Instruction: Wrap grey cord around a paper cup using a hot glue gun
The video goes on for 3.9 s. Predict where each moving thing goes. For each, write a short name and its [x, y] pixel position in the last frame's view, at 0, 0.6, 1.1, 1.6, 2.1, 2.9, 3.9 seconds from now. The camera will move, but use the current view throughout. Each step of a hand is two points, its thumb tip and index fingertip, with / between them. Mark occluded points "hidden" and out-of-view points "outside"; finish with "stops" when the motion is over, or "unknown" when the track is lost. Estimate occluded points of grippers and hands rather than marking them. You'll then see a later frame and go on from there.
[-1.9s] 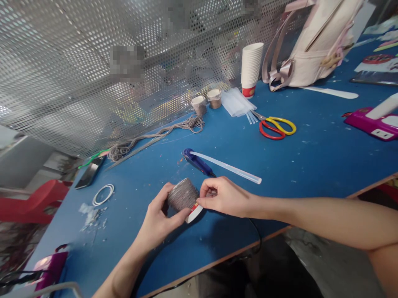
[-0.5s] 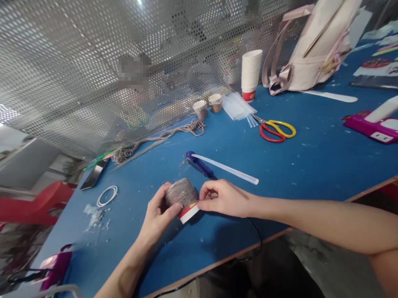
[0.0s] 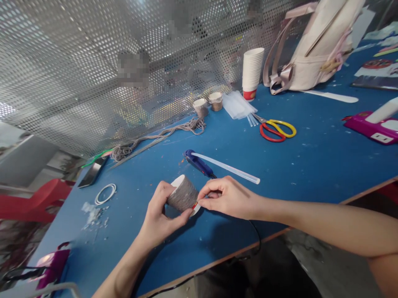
paper cup wrapped in grey cord: [184, 196] [185, 197] [184, 197] [184, 198] [184, 199] [185, 209] [192, 192]
left hand: [189, 206]/[183, 199] [188, 206]/[179, 202] [188, 208]/[180, 201] [188, 209]/[179, 202] [188, 210]/[179, 202] [165, 211]/[180, 202] [93, 243]/[91, 245]
right hand: [200, 203]/[199, 206] [198, 199]/[200, 201] [194, 206]/[204, 204] [196, 206]/[205, 204] [196, 204]/[204, 202] [195, 219]/[189, 203] [199, 199]/[199, 187]

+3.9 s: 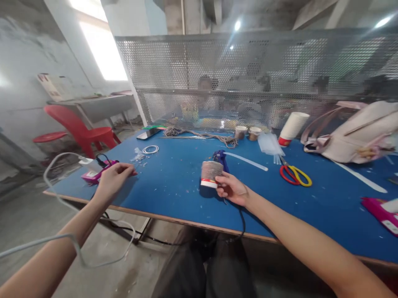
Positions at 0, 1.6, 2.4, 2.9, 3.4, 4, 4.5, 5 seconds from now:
paper cup wrapped in grey cord: [211, 175] [212, 174] [210, 176] [202, 169] [200, 169] [198, 167] [199, 166] [201, 170]
left hand: [138, 167]/[134, 168] [137, 154]/[135, 157] [151, 152]/[156, 148] [198, 173]/[205, 162] [196, 175]/[203, 160] [196, 174]/[197, 160] [199, 175]/[198, 159] [200, 178]/[200, 162]
right hand: [214, 180]/[215, 176] [214, 178]/[216, 175] [212, 180]/[213, 174] [196, 175]/[202, 167] [207, 171]/[208, 168] [203, 206]/[201, 204] [222, 165]/[226, 159] [224, 165]/[223, 162]

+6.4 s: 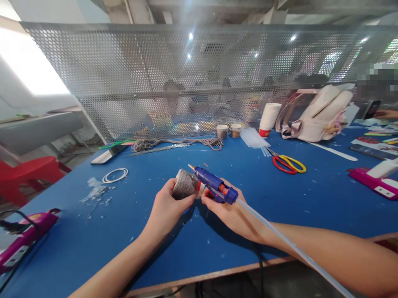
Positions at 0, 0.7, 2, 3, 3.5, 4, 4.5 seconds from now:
paper cup wrapped in grey cord: [188, 185] [180, 179] [184, 183] [185, 184] stops
blue hot glue gun: [215, 185] [230, 186] [222, 199] [226, 198] [228, 198] [230, 193] [223, 209]
left hand: [197, 195]/[189, 188] [189, 187]/[180, 182] [192, 193]/[185, 184] [190, 197]/[185, 185] [189, 199]/[186, 187] stops
right hand: [204, 197]/[207, 196] [221, 198]/[225, 197] [217, 208]/[227, 212] [220, 206]/[232, 212] [223, 208]/[233, 213] [224, 202]/[235, 209] [220, 217]/[231, 220]

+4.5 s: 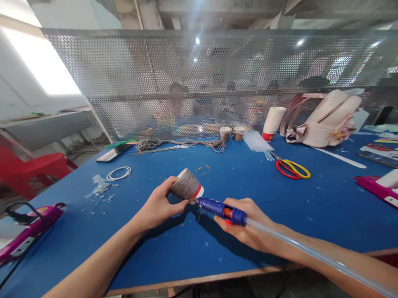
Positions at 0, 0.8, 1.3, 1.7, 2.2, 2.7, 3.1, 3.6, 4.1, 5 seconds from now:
blue hot glue gun: [223, 211] [231, 194] [229, 199] [223, 208] [237, 179] [230, 177] [226, 176] stops
left hand: [188, 199]/[185, 190] [186, 202]/[185, 193] [187, 203]/[186, 192] [189, 201]/[186, 191] [188, 198]/[185, 188] [189, 199]/[186, 187] [189, 199]/[188, 185] [189, 199]/[185, 178] [189, 202]/[184, 184] [188, 201]/[184, 183]
right hand: [219, 220]/[230, 223] [223, 205]/[237, 212] [223, 209]/[240, 215] [218, 217]/[229, 223] [226, 189]/[234, 199] unknown

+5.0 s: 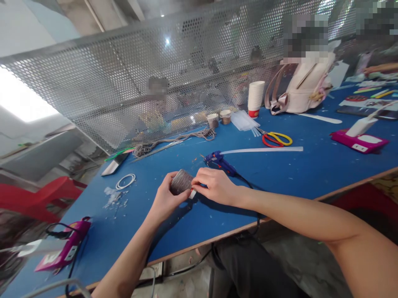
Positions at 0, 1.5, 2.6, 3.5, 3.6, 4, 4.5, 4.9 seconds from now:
paper cup wrapped in grey cord: [183, 184] [183, 185] [182, 184] [180, 188] [180, 187] [186, 175] [186, 175] [179, 175]
left hand: [190, 190]/[183, 177] [191, 190]/[182, 180] [187, 190]/[180, 180] [164, 179]/[176, 184] [164, 178]/[177, 184] [171, 178]/[174, 173] [187, 186]/[177, 173] [181, 185]/[171, 171]
right hand: [192, 186]/[194, 188] [193, 186]/[196, 188] [195, 182]/[196, 185] [191, 187]/[189, 183] [190, 194]/[186, 183] [192, 188]/[191, 171] [192, 188]/[191, 171] [196, 182]/[195, 183]

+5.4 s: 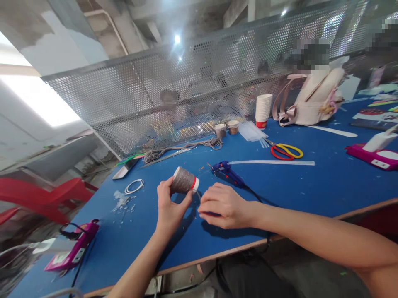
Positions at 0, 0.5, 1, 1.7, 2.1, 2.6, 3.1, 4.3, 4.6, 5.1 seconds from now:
paper cup wrapped in grey cord: [185, 181] [185, 180] [187, 181] [185, 181] [185, 182] [186, 184] [188, 184] stops
blue hot glue gun: [226, 172] [227, 172] [221, 168] [218, 189] [218, 192] [219, 190] [223, 185] [223, 188] [224, 185] [220, 195]
left hand: [188, 191]/[177, 178] [190, 191]/[177, 176] [190, 191]/[180, 178] [190, 189]/[180, 178] [190, 190]/[180, 178] [193, 190]/[185, 180] [192, 194]/[187, 183] [193, 198]/[188, 187] [194, 199]/[189, 187] [193, 195]/[188, 185]
right hand: [202, 216]/[201, 215] [236, 177]/[240, 177] [222, 177]/[219, 175] [215, 196]/[218, 195] [216, 200]/[216, 197] [218, 198]/[218, 196] [219, 193]/[224, 194] [220, 198]/[227, 199] [221, 194]/[229, 196] [219, 203]/[222, 202]

